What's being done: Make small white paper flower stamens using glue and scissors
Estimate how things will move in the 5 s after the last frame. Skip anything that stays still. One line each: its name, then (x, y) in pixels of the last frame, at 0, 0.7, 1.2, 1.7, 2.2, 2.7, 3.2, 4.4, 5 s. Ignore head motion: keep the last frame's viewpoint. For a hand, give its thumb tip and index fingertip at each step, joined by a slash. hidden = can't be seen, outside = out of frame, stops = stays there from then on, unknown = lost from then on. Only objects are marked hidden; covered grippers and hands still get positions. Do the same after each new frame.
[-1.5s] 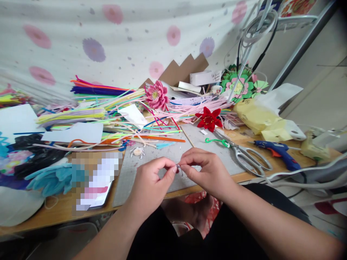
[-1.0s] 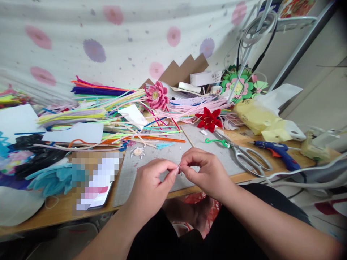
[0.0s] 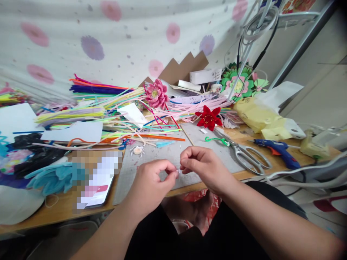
small white paper piece: (178, 172) (177, 167) (175, 164) (177, 168) (180, 169) (172, 162) (194, 162) (185, 167) (170, 158)
left hand: (174, 172)/(177, 177) (177, 167)/(178, 173) (174, 163)/(175, 170) (175, 167)/(176, 175) (177, 169)/(179, 178) (171, 162)/(170, 167) (192, 161)/(192, 167) (184, 166)/(183, 174) (170, 157)/(170, 161)
right hand: (181, 160)/(183, 165) (178, 168)/(180, 157) (187, 153)/(186, 152) (178, 167)/(182, 160) (181, 166)/(185, 161) (240, 130)/(242, 135) (201, 157)/(196, 161) (185, 165)/(188, 168) (245, 147)/(239, 146)

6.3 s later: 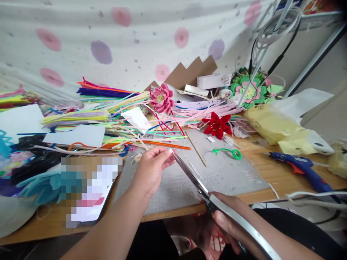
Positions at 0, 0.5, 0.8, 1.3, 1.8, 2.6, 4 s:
small white paper piece: (171, 151) (172, 156) (173, 156) (144, 149) (132, 150) (177, 169) (175, 165)
large silver scissors: (213, 202) (208, 201) (210, 201) (217, 206) (233, 188) (254, 160) (256, 161)
left hand: (173, 151)/(171, 155) (174, 156)/(172, 160) (175, 157)/(173, 161) (147, 148)/(143, 151) (134, 154)/(132, 156) (178, 167)/(177, 172) (177, 164)/(176, 166)
right hand: (212, 212)/(210, 227) (205, 210)/(205, 223) (204, 210)/(206, 222) (212, 213)/(207, 217) (224, 193)/(221, 191) (256, 164)/(258, 159) (198, 175)/(200, 170)

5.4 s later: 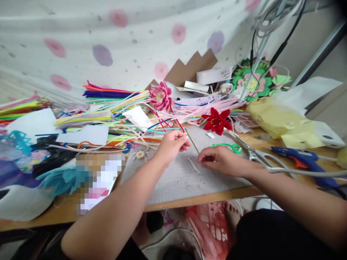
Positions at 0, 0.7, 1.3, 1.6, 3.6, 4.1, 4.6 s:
small white paper piece: (187, 137) (191, 147) (185, 148) hidden hidden hidden hidden
left hand: (187, 138)/(186, 141) (191, 145)/(189, 148) (186, 145)/(187, 148) (185, 144)/(184, 147) (184, 138)/(181, 139) (183, 140)/(180, 142) (185, 143)/(183, 145)
right hand: (205, 164)/(200, 168) (193, 154)/(198, 149) (187, 156)/(191, 158) (188, 147)/(180, 147) unknown

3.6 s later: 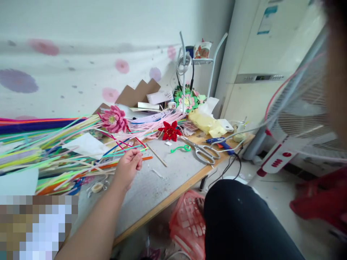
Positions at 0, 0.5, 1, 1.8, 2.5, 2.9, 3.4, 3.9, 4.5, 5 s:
small white paper piece: hidden hidden hidden (150, 160) (144, 156) (141, 153) (144, 155) (149, 159) (157, 169) (153, 163)
thin white strand: (157, 173) (157, 173) (157, 173) (157, 173) (157, 173) (157, 173) (157, 173) (157, 173) (159, 169) (160, 165)
left hand: (143, 153)/(141, 155) (142, 155)/(140, 158) (145, 157)/(144, 160) (151, 159)/(150, 162) (145, 154)/(145, 157) (141, 153)/(140, 157) (145, 155)/(145, 158) (151, 159)/(149, 163) (156, 169)/(156, 173) (154, 164)/(154, 167)

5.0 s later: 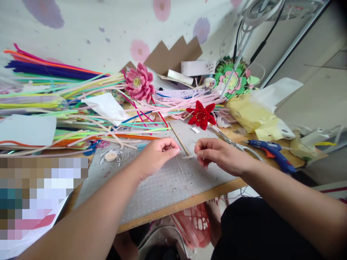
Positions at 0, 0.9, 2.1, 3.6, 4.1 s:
small white paper piece: (179, 150) (176, 147) (171, 139) (176, 143) (172, 141)
blue hot glue gun: (272, 151) (272, 151) (272, 151) (315, 129) (224, 150)
thin white strand: (189, 157) (178, 153) (167, 167) stops
left hand: (180, 152)/(179, 156) (179, 147)/(178, 150) (172, 138)/(171, 142) (176, 143)/(177, 146) (172, 141)/(173, 145)
right hand: (197, 155)/(199, 156) (186, 151)/(185, 140) (190, 157)/(184, 152) (294, 148)/(297, 143) (208, 162)/(208, 158)

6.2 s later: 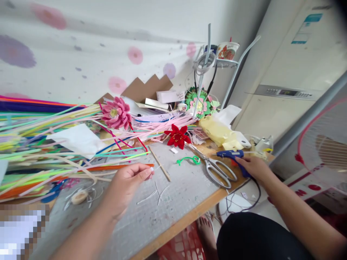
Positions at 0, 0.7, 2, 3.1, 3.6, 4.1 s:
blue hot glue gun: (235, 157) (220, 162) stops
right hand: (235, 157)/(239, 163) (152, 163)/(155, 167) (154, 172)/(156, 175) (153, 173)/(156, 174) (150, 168)/(154, 170) (151, 167)/(152, 168)

